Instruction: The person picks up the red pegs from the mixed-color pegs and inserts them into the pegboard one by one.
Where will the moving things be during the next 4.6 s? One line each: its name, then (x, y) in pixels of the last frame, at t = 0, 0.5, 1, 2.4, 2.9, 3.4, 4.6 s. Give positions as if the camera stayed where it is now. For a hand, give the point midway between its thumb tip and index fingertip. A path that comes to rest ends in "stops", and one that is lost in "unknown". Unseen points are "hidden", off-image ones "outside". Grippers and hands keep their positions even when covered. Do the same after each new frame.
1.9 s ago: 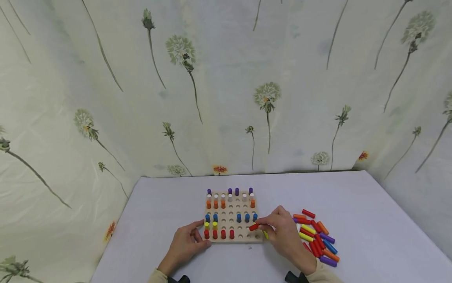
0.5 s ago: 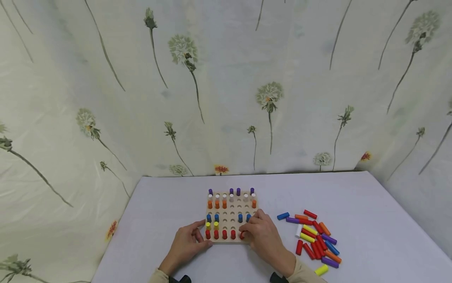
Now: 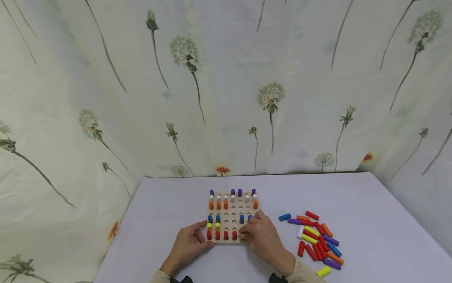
red peg: (312, 215) (312, 215) (312, 215) (308, 212) (309, 207) (286, 216) (254, 235)
right hand: (248, 231) (248, 231) (268, 216) (311, 211) (309, 207) (297, 212) (262, 231)

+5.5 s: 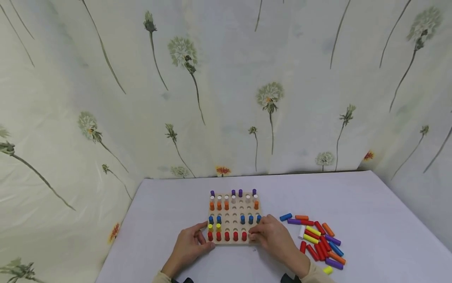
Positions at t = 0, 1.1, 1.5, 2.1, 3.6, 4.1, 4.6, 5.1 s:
red peg: (307, 222) (307, 222) (306, 222) (305, 220) (265, 234) stops
right hand: (257, 231) (311, 213) (314, 217) (316, 218) (273, 227) (266, 231) stops

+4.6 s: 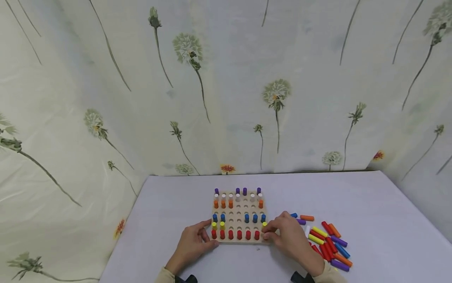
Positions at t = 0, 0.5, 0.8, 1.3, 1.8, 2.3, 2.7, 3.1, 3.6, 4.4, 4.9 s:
red peg: (327, 228) (327, 228) (327, 228) (327, 228) (323, 224) (319, 219) (314, 211) (299, 205) (278, 203) (230, 199) (218, 208)
right hand: (270, 231) (271, 230) (284, 220) (337, 209) (326, 223) (322, 216) (317, 204) (308, 200) (288, 198) (240, 194) (228, 202)

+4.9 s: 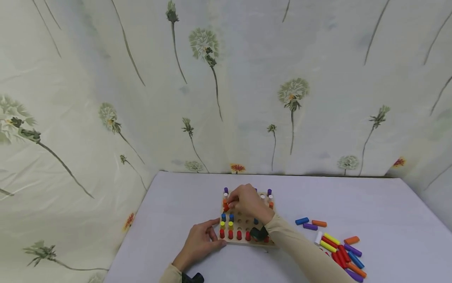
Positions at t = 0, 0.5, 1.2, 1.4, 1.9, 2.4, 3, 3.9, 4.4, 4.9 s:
red peg: (319, 257) (319, 257) (319, 257) (319, 257) (319, 257) (319, 257) (319, 256) (311, 253) (291, 216) (268, 202)
right hand: (237, 202) (235, 204) (231, 207) (231, 207) (255, 203) (308, 221) (321, 250) (309, 244) (297, 209) (277, 197)

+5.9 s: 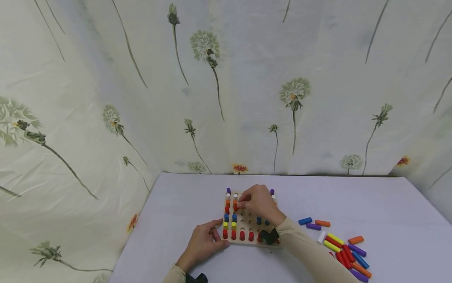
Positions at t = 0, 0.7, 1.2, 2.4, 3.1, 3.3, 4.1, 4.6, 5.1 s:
red peg: (333, 242) (333, 242) (333, 242) hidden (332, 239) (331, 240) (321, 224) (306, 224) (286, 214)
right hand: (247, 202) (241, 208) (240, 208) (284, 211) (337, 236) (337, 238) (326, 224) (310, 216) (296, 208)

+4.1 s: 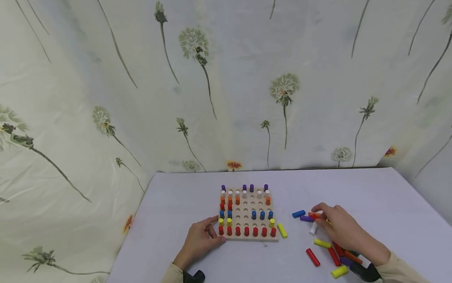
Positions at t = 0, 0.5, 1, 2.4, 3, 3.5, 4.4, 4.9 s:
red peg: (314, 216) (299, 217) (280, 208) (242, 206) (238, 208) hidden hidden (238, 207)
right hand: (318, 216) (303, 209) (289, 201) (250, 200) (246, 202) (243, 205) (242, 205) (263, 204)

